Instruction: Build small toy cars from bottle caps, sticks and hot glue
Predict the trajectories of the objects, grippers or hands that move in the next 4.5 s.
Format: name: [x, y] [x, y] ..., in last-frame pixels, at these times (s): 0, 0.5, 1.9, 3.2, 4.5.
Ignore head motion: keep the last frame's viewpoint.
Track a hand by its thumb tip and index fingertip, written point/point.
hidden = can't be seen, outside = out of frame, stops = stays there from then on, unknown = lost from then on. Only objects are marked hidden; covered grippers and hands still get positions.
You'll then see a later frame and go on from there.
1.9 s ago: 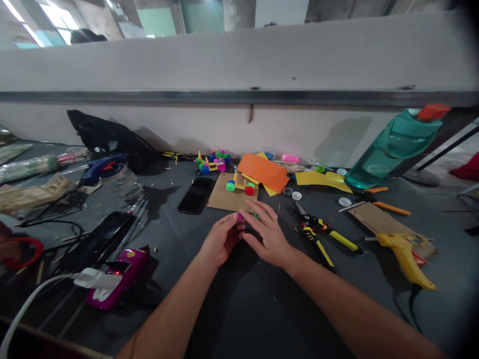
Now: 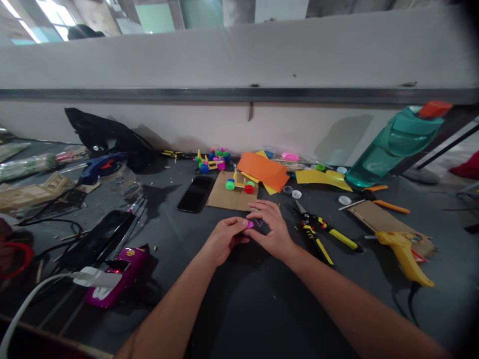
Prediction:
left hand: [249, 221]/[250, 226] [249, 222]/[249, 226] [248, 221]/[248, 216] [244, 223]/[252, 214] [248, 220]/[250, 223]
right hand: [248, 228]/[248, 220] [250, 226]/[249, 221] [251, 222]/[250, 215] [254, 219]/[253, 215] [252, 222]/[250, 217]

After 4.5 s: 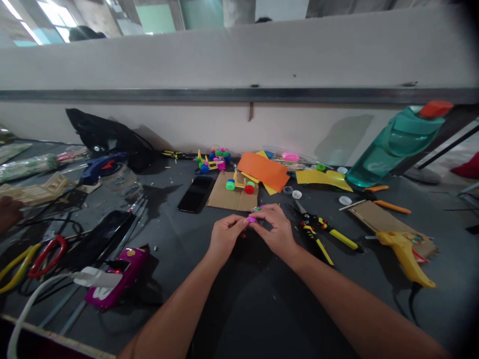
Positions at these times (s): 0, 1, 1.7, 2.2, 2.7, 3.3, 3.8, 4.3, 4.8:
right hand: [252, 222]/[250, 218] [252, 222]/[250, 216] [250, 224]/[247, 219] [250, 225]/[246, 220] [249, 225]/[246, 219] [250, 222]/[250, 219] [251, 223]/[249, 218] [244, 231]/[242, 207] [249, 226]/[243, 213]

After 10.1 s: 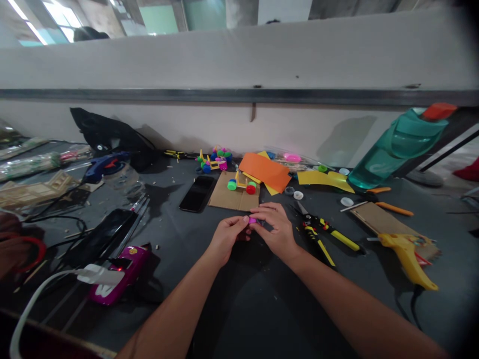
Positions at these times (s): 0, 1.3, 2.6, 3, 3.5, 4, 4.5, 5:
small magenta bottle cap: [252, 221] [250, 222] [252, 223] [250, 220] [246, 221] [249, 219] [245, 221] [242, 223]

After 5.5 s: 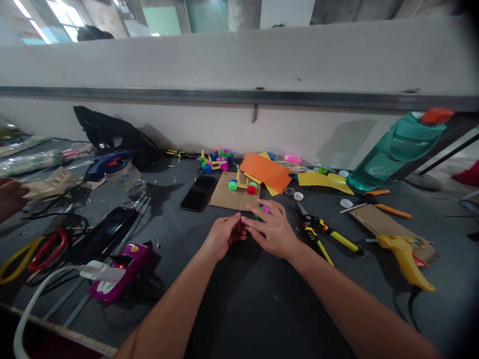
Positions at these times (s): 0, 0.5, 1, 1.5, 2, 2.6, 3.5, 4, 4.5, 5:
small magenta bottle cap: [242, 222] [243, 222] [245, 220] [251, 220] stops
right hand: [252, 229]/[243, 221] [252, 229]/[242, 222] [253, 226]/[247, 214] [253, 222]/[252, 218] [252, 223]/[250, 219] [252, 223]/[251, 218] [253, 221]/[253, 218] [256, 219]/[254, 217] [254, 221]/[252, 218] [252, 222]/[252, 216]

